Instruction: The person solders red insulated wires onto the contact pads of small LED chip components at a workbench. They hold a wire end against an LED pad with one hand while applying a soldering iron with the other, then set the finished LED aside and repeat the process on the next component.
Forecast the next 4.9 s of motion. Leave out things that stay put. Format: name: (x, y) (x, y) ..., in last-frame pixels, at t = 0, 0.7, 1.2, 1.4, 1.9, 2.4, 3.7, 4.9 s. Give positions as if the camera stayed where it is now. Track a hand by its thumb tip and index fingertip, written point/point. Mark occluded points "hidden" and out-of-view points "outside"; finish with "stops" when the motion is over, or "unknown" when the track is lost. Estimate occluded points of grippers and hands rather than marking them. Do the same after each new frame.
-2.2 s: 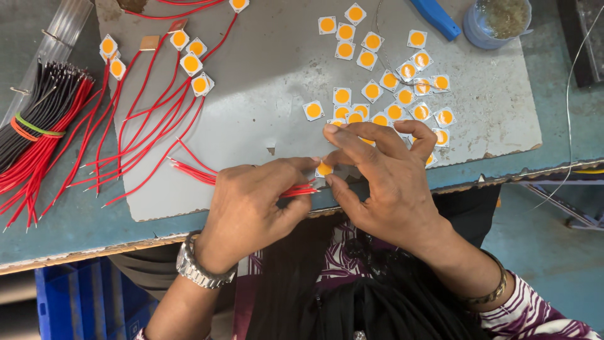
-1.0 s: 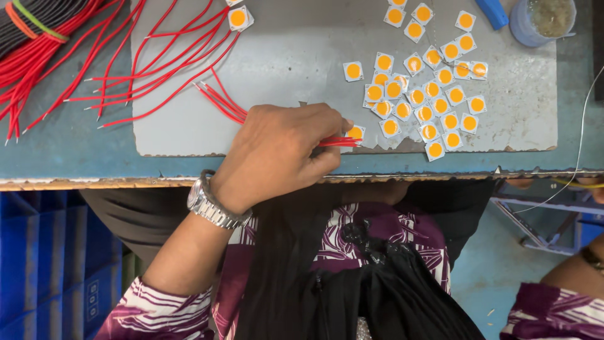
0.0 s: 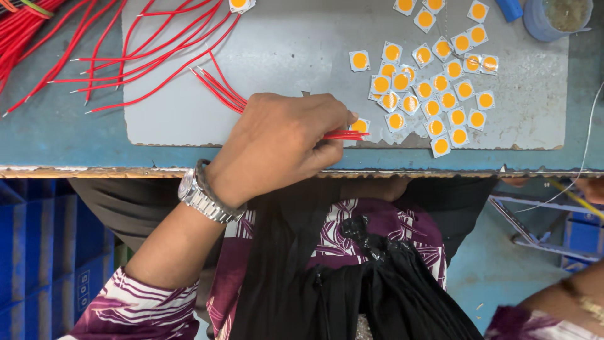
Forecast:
blue and yellow soldering iron: hidden (539, 178) (513, 166) (511, 164) (550, 161) (586, 153) (504, 155) (491, 158)
left hand: (336, 141)/(339, 123) (330, 137)/(337, 118) (331, 136)/(330, 120) (331, 138)/(328, 122) (329, 139)/(322, 126) stops
right hand: (574, 191)/(589, 175) (555, 187)/(563, 177) (554, 180)/(557, 173) (555, 181)/(555, 176) (568, 178)/(564, 176) (599, 179)/(588, 181) (563, 171)/(552, 168) (565, 171)/(556, 160)

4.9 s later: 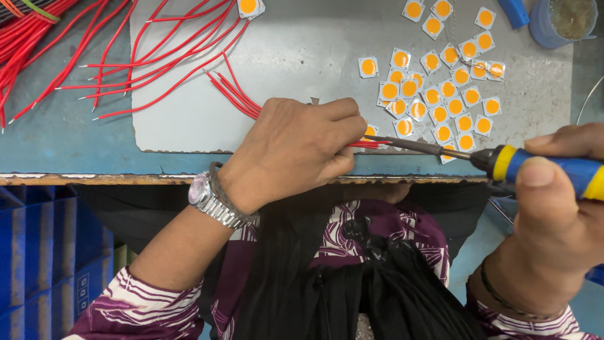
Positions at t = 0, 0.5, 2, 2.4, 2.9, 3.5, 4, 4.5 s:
blue and yellow soldering iron: (496, 162) (479, 167) (419, 29) (427, 68) (425, 82) (425, 93) (436, 97) (584, 135)
small bunch of red wires: (293, 131) (293, 132) (237, 101) (265, 115) (269, 141) (281, 146) (292, 141) (297, 137)
square LED chip with orange center: (370, 132) (370, 133) (298, 39) stops
square LED chip with orange center: (368, 67) (368, 67) (368, 67) (364, 112) (370, 130) (370, 138) stops
left hand: (344, 147)/(341, 136) (344, 147)/(341, 138) (292, 77)/(288, 68) (317, 109)/(318, 101) (326, 145)/(326, 132) (336, 156)/(329, 147) (349, 158)/(360, 140) (352, 151)/(362, 135)
right hand: (569, 176)/(560, 165) (564, 178)/(557, 165) (400, 88)/(396, 57) (367, 122)/(396, 95) (381, 134)/(402, 108) (378, 146)/(405, 118) (389, 146)/(415, 115) (545, 163)/(579, 148)

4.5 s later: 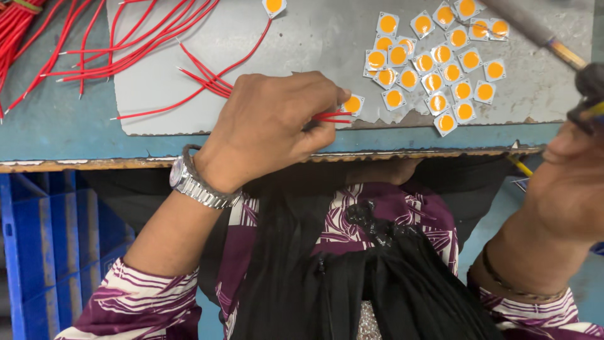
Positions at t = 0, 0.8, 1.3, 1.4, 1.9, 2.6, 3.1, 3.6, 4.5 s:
blue and yellow soldering iron: (593, 87) (585, 122) (503, 137) (490, 137) (465, 136) (459, 136) (451, 131) (444, 132) (489, 49)
small bunch of red wires: (267, 106) (264, 107) (266, 109) (266, 110) (265, 109) (266, 108) (263, 108) (269, 102) (237, 80)
square LED chip with orange center: (352, 104) (351, 106) (350, 106) (350, 106) (350, 107) (349, 107) (348, 106) (348, 105) (335, 36)
left hand: (326, 119)/(335, 100) (324, 121)/(336, 104) (325, 126)/(334, 104) (325, 126)/(334, 104) (326, 127)/(334, 104) (324, 126)/(332, 104) (322, 126)/(329, 104) (321, 123)/(327, 105) (296, 54)/(290, 44)
right hand: (547, 124)/(587, 104) (559, 144)/(571, 134) (533, 144)/(540, 136) (525, 143)/(532, 135) (491, 129)/(505, 125) (489, 140)/(496, 135) (473, 129)/(484, 124) (467, 122)/(480, 121) (445, 89)/(460, 69)

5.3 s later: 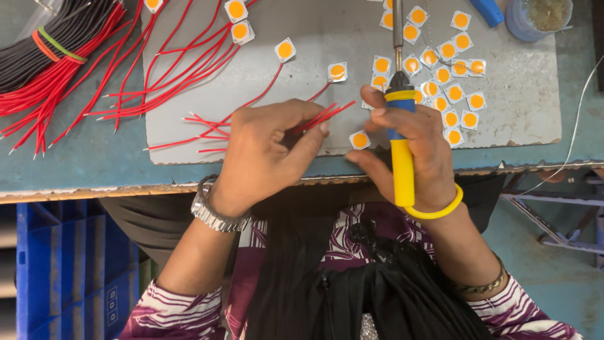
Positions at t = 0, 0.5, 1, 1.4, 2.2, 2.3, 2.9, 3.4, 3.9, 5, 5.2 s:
blue and yellow soldering iron: (400, 95) (420, 102) (423, 115) (422, 113) (467, 121) (495, 129) (510, 173) (479, 170) (473, 164) (496, 163) (502, 160)
small bunch of red wires: (274, 131) (275, 146) (285, 155) (290, 153) (289, 152) (288, 152) (294, 160) (293, 160) (294, 159) (293, 165) (282, 152)
square LED chip with orange center: (360, 140) (363, 146) (367, 150) (368, 145) (362, 145) (362, 145) (363, 143) (366, 144) (365, 141) (365, 148) (356, 144)
left hand: (321, 125)/(320, 115) (333, 156)/(330, 145) (337, 162)/(339, 150) (345, 165)/(350, 150) (343, 163)/(355, 143) (343, 162)/(353, 142) (351, 168)/(355, 144) (353, 167)/(353, 147) (353, 167)/(357, 140) (347, 170)/(357, 147) (337, 163)/(350, 143)
right hand: (357, 151)/(379, 117) (366, 152)/(401, 117) (372, 155)/(407, 131) (379, 149)/(407, 123) (432, 155)/(462, 122) (479, 169)/(516, 129) (555, 183)/(547, 159) (515, 173)/(509, 161) (503, 166)/(500, 165) (533, 174)/(524, 168) (541, 175)/(526, 166)

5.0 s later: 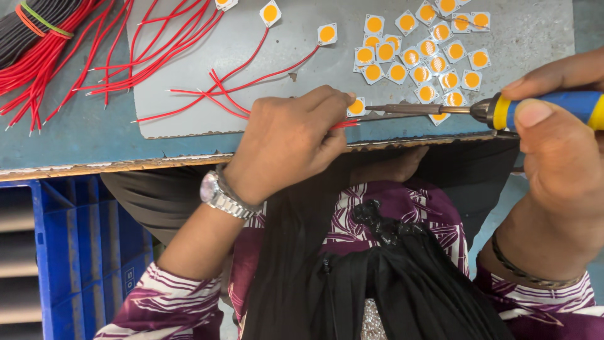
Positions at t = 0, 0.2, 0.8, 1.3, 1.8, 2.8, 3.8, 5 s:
blue and yellow soldering iron: (495, 111) (503, 108) (464, 107) (450, 107) (456, 99) (469, 91) (457, 101) (417, 34)
small bunch of red wires: (278, 124) (266, 110) (268, 108) (268, 109) (266, 109) (268, 108) (232, 91) (248, 101)
square LED chip with orange center: (356, 107) (347, 103) (348, 102) (349, 102) (349, 102) (349, 101) (289, 2) (271, 10)
square LED chip with orange center: (364, 55) (364, 55) (364, 55) (364, 55) (364, 55) (364, 55) (364, 55) (355, 80)
left hand: (335, 127)/(344, 101) (325, 121)/(337, 98) (326, 120)/(334, 94) (325, 118)/(333, 94) (325, 118)/(333, 94) (325, 117)/(333, 94) (282, 50)/(273, 44) (302, 96)/(301, 81)
right hand: (535, 117)/(527, 115) (545, 120)/(530, 112) (495, 101)/(490, 98) (475, 98)/(472, 95) (485, 92)/(478, 87) (504, 85)/(490, 79) (495, 93)/(484, 90) (381, 96)/(399, 57)

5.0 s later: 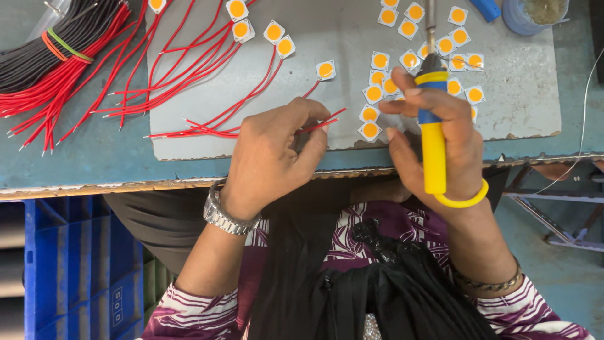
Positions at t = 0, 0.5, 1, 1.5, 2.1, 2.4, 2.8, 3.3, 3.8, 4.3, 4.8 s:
blue and yellow soldering iron: (431, 77) (422, 74) (392, 77) (380, 75) (424, 72) (391, 82) (387, 82) (467, 81) (541, 153) (455, 140) (447, 136)
square LED chip with orange center: (370, 131) (370, 131) (360, 125) (349, 123) (352, 124) (351, 124) (351, 123) (347, 119) stops
square LED chip with orange center: (370, 114) (371, 114) (371, 116) (365, 124) (391, 117) (390, 115) (388, 112) stops
left hand: (321, 129)/(321, 116) (325, 135)/(324, 127) (325, 134)/(324, 126) (331, 141)/(328, 132) (331, 145)/(325, 137) (336, 141)/(333, 131) (330, 148)/(326, 136) (326, 137)/(333, 121) (326, 140)/(329, 120) (329, 141)/(324, 127) (330, 144)/(326, 127)
right hand: (394, 130)/(415, 98) (375, 138)/(401, 95) (357, 138)/(372, 100) (355, 134)/(365, 96) (389, 121)/(406, 81) (374, 133)/(378, 100) (362, 126)/(371, 97) (450, 121)/(466, 85) (576, 176)/(541, 157) (479, 136)/(486, 134) (471, 130)/(476, 129)

